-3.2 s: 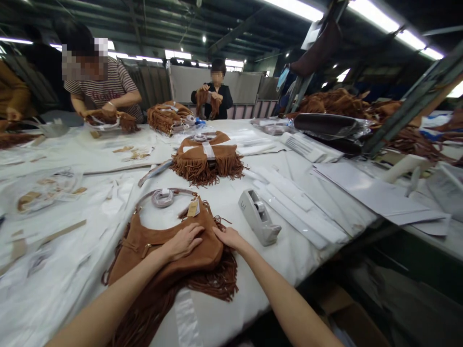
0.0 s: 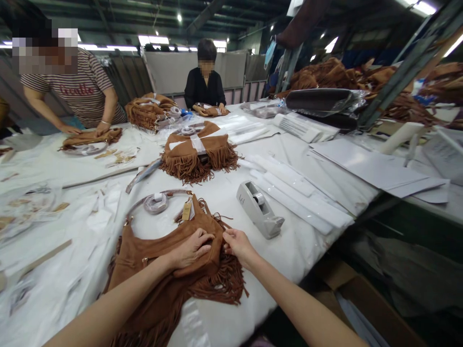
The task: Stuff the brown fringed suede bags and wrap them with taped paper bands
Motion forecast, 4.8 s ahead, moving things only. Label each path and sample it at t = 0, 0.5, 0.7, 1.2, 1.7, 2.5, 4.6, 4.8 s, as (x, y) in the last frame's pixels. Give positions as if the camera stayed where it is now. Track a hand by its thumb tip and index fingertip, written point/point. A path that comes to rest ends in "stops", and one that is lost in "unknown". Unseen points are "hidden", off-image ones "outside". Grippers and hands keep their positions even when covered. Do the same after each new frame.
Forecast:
brown fringed suede bag: (169, 262) (168, 265) (167, 267) (168, 263) (168, 261) (170, 266) (143, 272) (158, 265)
left hand: (210, 245)/(215, 240) (217, 242)/(211, 247) (213, 238)/(208, 248) (208, 240)/(211, 248) (207, 245)/(214, 240) (212, 251)/(209, 251) unknown
right hand: (223, 232)/(222, 236) (222, 239)/(221, 249) (213, 239)/(220, 254) (210, 239)/(217, 247) (224, 241)/(229, 247) (223, 235)/(225, 244) (107, 276)/(128, 279) (139, 259)/(158, 264)

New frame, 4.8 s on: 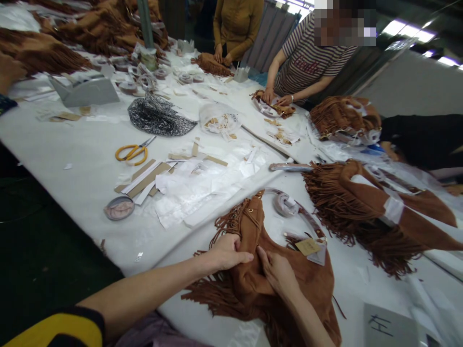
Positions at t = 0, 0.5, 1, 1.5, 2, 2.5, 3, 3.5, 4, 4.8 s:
brown fringed suede bag: (276, 278) (271, 275) (277, 277) (277, 280) (283, 282) (282, 277) (282, 275) (276, 278) (279, 282) (287, 295)
left hand: (252, 258)/(242, 253) (219, 225)/(211, 232) (241, 246)/(234, 249) (229, 251)/(219, 251) (218, 269)/(219, 269) (220, 233)/(220, 231) (251, 231)/(242, 225) (240, 228)/(233, 225) (236, 320)/(236, 299) (225, 296)/(224, 282)
right hand: (260, 244)/(262, 262) (269, 261)/(269, 270) (275, 267)/(274, 269) (280, 268)/(279, 275) (286, 269)/(283, 272) (288, 270)/(287, 276) (287, 269)/(287, 281) (285, 268)/(285, 281) (313, 307)/(305, 316) outside

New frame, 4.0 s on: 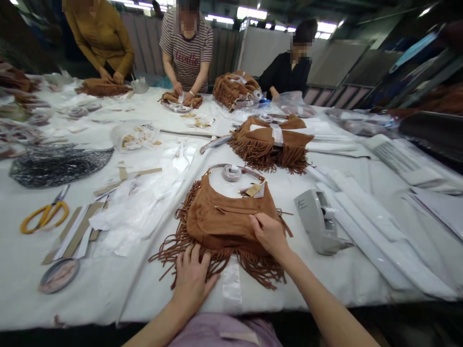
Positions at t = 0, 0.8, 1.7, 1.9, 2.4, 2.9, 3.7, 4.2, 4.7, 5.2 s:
brown fringed suede bag: (230, 222) (237, 225) (234, 220) (237, 220) (237, 219) (236, 220) (232, 225) (232, 221) (233, 227) (232, 234)
left hand: (215, 268)/(210, 256) (198, 260)/(195, 252) (217, 252)/(223, 228) (224, 248)/(229, 229) (235, 232)/(227, 238) (211, 259)/(216, 226) (203, 250)/(200, 244) (207, 244)/(200, 242) (203, 256)/(204, 244) (199, 260)/(207, 248)
right hand: (251, 220)/(253, 229) (298, 262)/(290, 260) (284, 228)/(283, 224) (269, 246)/(273, 232) (259, 243)/(260, 239) (258, 242)/(262, 236) (254, 249)/(265, 250) (255, 240)/(264, 244) (267, 258)/(267, 252) (273, 258)/(259, 254)

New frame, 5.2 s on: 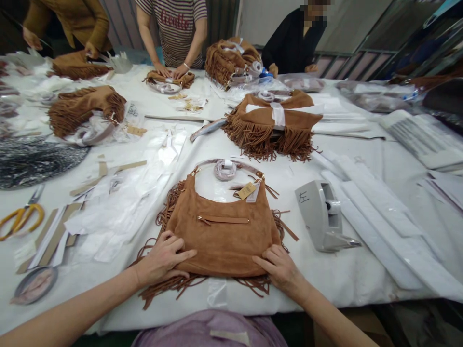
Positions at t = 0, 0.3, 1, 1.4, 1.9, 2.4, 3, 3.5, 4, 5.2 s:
left hand: (186, 262)/(195, 249) (192, 252)/(185, 249) (178, 256)/(180, 252) (186, 261)/(186, 251) (184, 263)/(192, 267) (201, 262)/(197, 258) (192, 237)/(183, 244) (192, 239)/(201, 234) (189, 243)/(207, 238) (208, 248)/(222, 239)
right hand: (267, 259)/(252, 255) (265, 252)/(256, 248) (266, 251)/(255, 246) (267, 256)/(258, 250) (265, 261)/(248, 247) (258, 255)/(252, 248) (255, 235)/(261, 246) (250, 230)/(249, 230) (250, 230)/(240, 228) (220, 249)/(212, 232)

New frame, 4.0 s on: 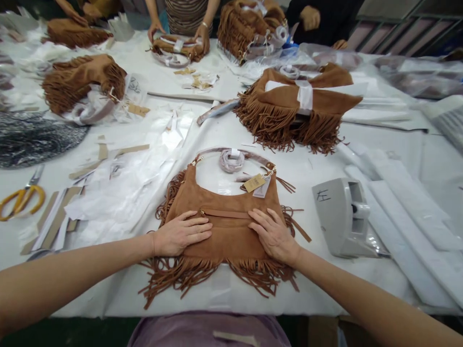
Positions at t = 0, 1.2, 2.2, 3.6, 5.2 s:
left hand: (193, 239)/(212, 235) (213, 248)/(229, 239) (219, 272)/(236, 243) (223, 268)/(238, 240) unknown
right hand: (260, 230)/(249, 226) (226, 249)/(218, 230) (230, 308)/(222, 305) (225, 181)/(232, 179) (399, 241)/(408, 241)

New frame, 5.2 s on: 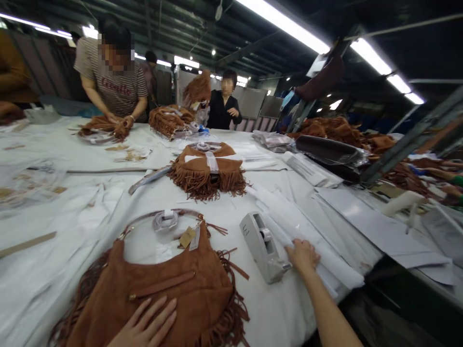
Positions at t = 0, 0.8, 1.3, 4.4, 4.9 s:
long white padding strip: (297, 249) (199, 270) (180, 281) hidden hidden
right hand: (292, 245)/(297, 243) (200, 268)/(200, 267) (183, 279)/(180, 275) unknown

